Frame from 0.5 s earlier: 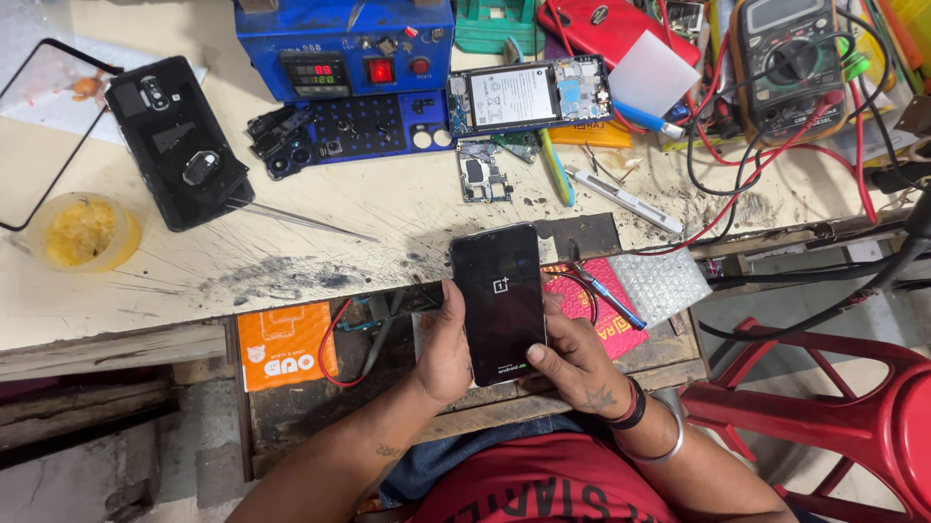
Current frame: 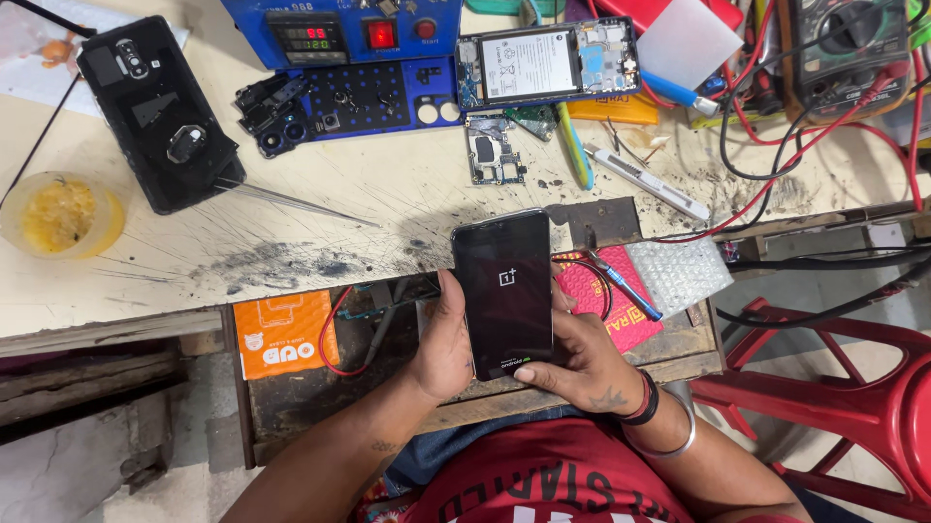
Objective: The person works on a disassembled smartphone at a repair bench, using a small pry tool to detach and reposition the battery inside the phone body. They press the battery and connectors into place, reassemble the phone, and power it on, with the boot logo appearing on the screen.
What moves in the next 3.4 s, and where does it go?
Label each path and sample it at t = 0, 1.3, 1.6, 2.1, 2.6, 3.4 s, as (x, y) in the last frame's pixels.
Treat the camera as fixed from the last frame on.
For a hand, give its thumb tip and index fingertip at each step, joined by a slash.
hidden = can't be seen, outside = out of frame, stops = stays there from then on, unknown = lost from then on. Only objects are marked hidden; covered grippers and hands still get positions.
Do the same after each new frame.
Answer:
black OnePlus smartphone with open back: (505, 295) (491, 288) (493, 284) (506, 213) (503, 188) (509, 229)
left hand: (435, 272)/(536, 269) (431, 261)/(529, 261) (434, 253)/(530, 258) (436, 170)/(554, 178) (430, 146)/(548, 151) (517, 236)/(534, 150)
right hand: (519, 377)/(509, 329) (502, 368)/(492, 321) (504, 365)/(496, 323) (532, 357)/(519, 330) (601, 247)/(585, 241) (521, 282)/(546, 231)

